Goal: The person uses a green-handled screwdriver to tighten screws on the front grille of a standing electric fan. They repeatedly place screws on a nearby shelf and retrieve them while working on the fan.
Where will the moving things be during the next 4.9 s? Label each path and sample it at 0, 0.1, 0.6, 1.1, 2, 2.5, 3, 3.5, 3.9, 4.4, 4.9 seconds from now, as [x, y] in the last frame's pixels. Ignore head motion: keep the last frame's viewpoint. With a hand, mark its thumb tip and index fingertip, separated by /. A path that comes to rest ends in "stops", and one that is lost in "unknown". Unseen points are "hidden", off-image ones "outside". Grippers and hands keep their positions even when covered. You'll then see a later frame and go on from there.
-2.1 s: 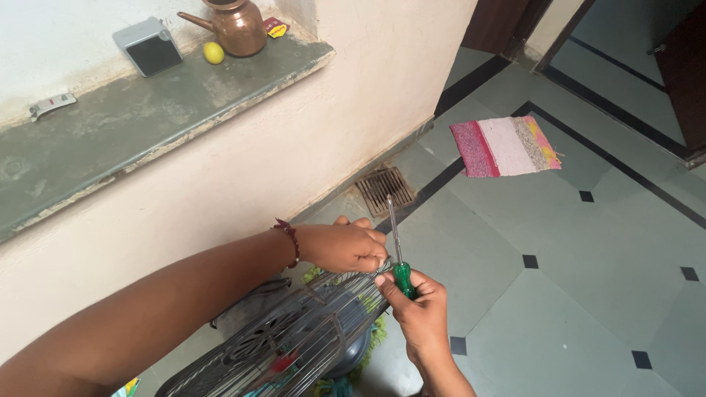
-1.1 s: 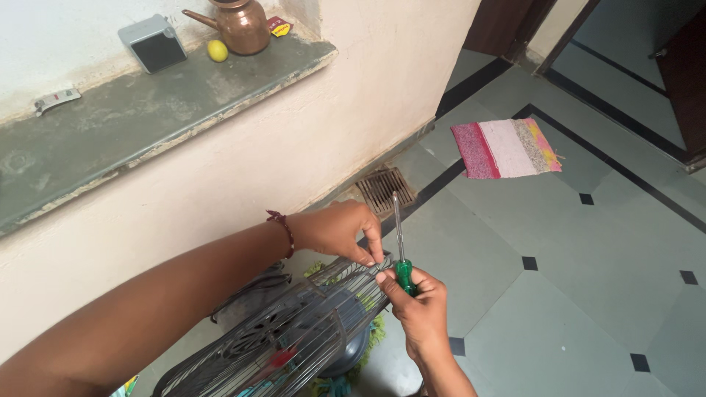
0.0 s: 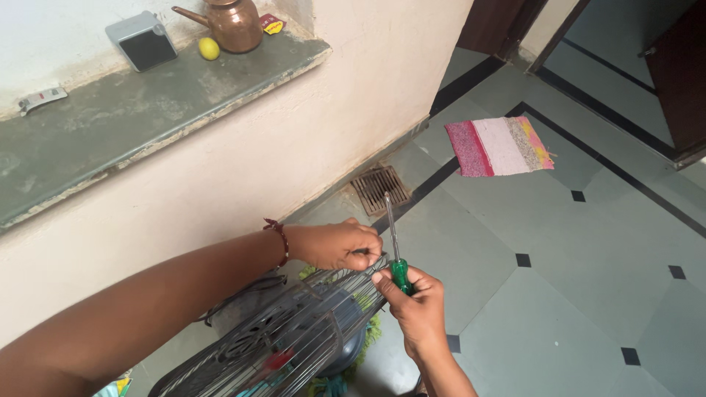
green-handled screwdriver: [397, 257] [396, 257] [399, 255] [404, 255] [412, 252] [423, 260] [410, 241] [364, 255] [70, 286] outside outside
left hand: [367, 266]/[367, 264] [366, 265]/[365, 264] [374, 241]/[362, 235] [375, 258]/[370, 255] [381, 266]/[383, 259] [380, 228]/[388, 234] [380, 222]/[392, 233] [239, 242]/[254, 230] [19, 270]/[40, 260] outside outside
right hand: [376, 277]/[377, 279] [376, 277]/[377, 278] [378, 279]/[379, 281] [381, 279]/[380, 280] [398, 282]/[393, 285] [401, 273]/[393, 273] [384, 254]/[389, 256] [337, 297]/[355, 298] [96, 320]/[105, 316] outside outside/[9, 213]

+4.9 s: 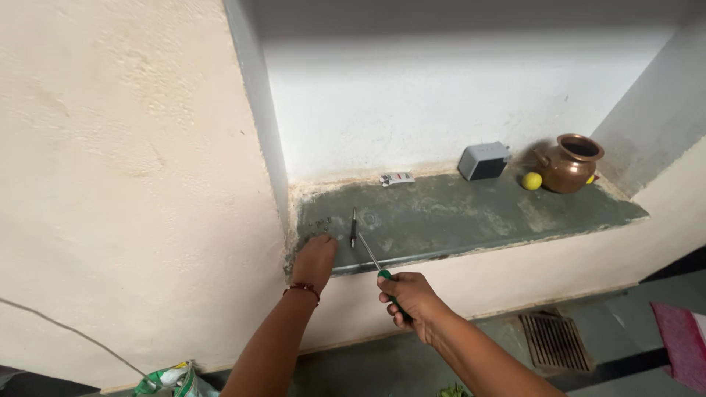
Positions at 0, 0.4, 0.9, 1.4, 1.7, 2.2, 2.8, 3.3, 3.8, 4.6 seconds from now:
green-handled screwdriver: [384, 275] [397, 270] [434, 285] outside outside outside outside outside outside outside
left hand: [324, 254]/[329, 250] [325, 250]/[332, 234] [317, 261]/[331, 249] [439, 385]/[445, 361] outside outside outside outside outside outside
right hand: [379, 278]/[382, 290] [390, 274]/[393, 284] [428, 289]/[429, 298] outside outside outside outside outside outside outside

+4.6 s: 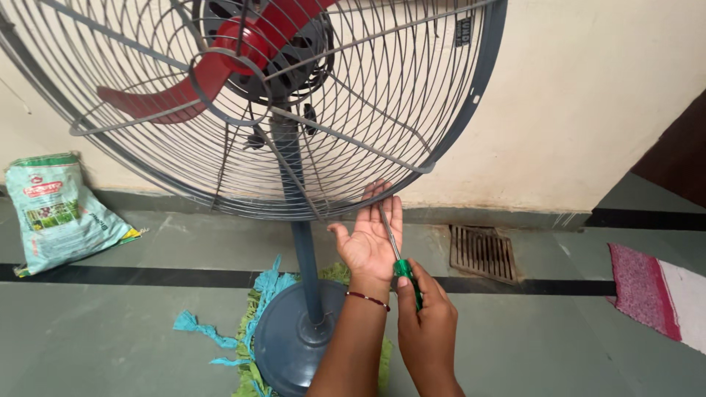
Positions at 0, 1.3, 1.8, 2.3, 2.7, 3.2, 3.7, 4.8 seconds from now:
left hand: [323, 222]/[373, 186] [325, 218]/[374, 186] [326, 217]/[375, 188] [327, 217]/[377, 187] [327, 217]/[377, 187] [334, 215]/[372, 189] [378, 209]/[376, 193] [384, 209]/[376, 186]
right hand: [405, 279]/[411, 262] [402, 268]/[408, 249] [406, 276]/[412, 258] [406, 277]/[413, 259] [403, 273]/[405, 258] [411, 263]/[400, 254] [404, 258]/[407, 247] [394, 267]/[408, 254]

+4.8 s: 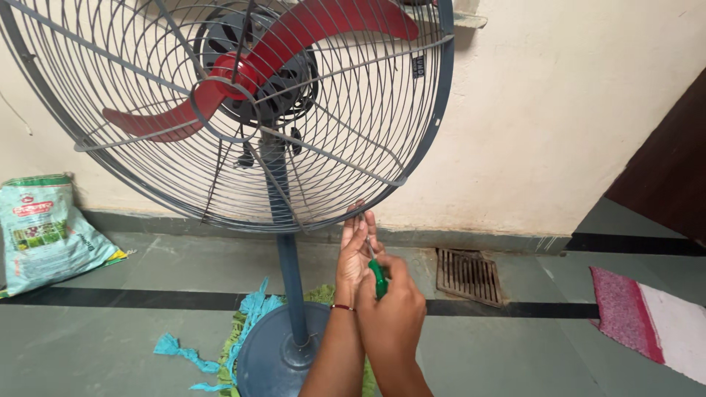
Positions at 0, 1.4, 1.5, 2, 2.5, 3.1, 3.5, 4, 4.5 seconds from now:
right hand: [369, 273]/[382, 261] [385, 271]/[378, 286] [378, 269]/[373, 285] [382, 277]/[378, 279] [375, 271]/[366, 273] [368, 277]/[364, 284] [371, 276]/[365, 282] [370, 277]/[368, 285] [373, 271]/[372, 278]

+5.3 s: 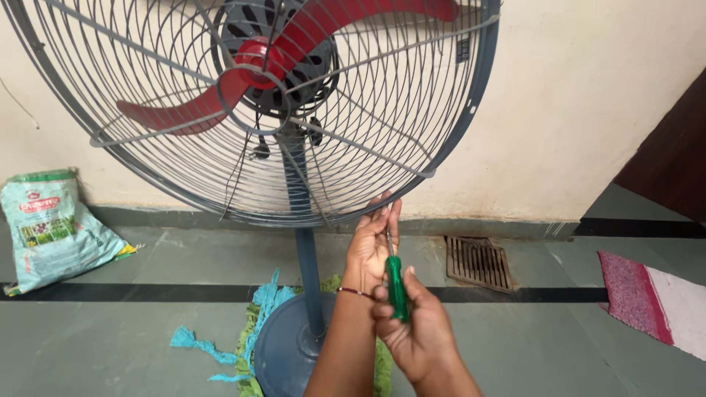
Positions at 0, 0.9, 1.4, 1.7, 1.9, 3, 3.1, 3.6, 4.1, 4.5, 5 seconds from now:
left hand: [384, 214]/[378, 199] [392, 224]/[382, 196] [395, 226]/[387, 197] [393, 223]/[385, 200] [388, 226]/[381, 203] [393, 226]/[385, 199] [391, 225]/[381, 198] [389, 223]/[382, 200] [385, 222]/[382, 194] stops
right hand: [411, 271]/[392, 281] [412, 264]/[396, 275] [400, 262]/[403, 251] [397, 274]/[409, 256] [415, 272]/[396, 287] [403, 267]/[384, 276] [401, 263]/[385, 275] [396, 265]/[393, 267] [391, 267]/[395, 275] [396, 261]/[379, 272] [386, 269]/[397, 277]

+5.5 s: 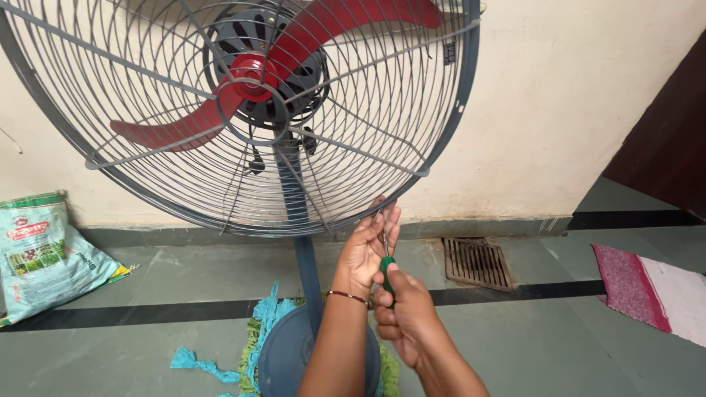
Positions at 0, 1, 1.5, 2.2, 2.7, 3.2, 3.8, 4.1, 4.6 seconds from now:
right hand: [389, 267]/[374, 284] [389, 270]/[370, 281] [384, 271]/[387, 280] [386, 276]/[388, 282] [391, 275]/[381, 285] [402, 277]/[382, 283] [406, 273]/[383, 276] [387, 280]/[393, 282] [388, 284]/[380, 288]

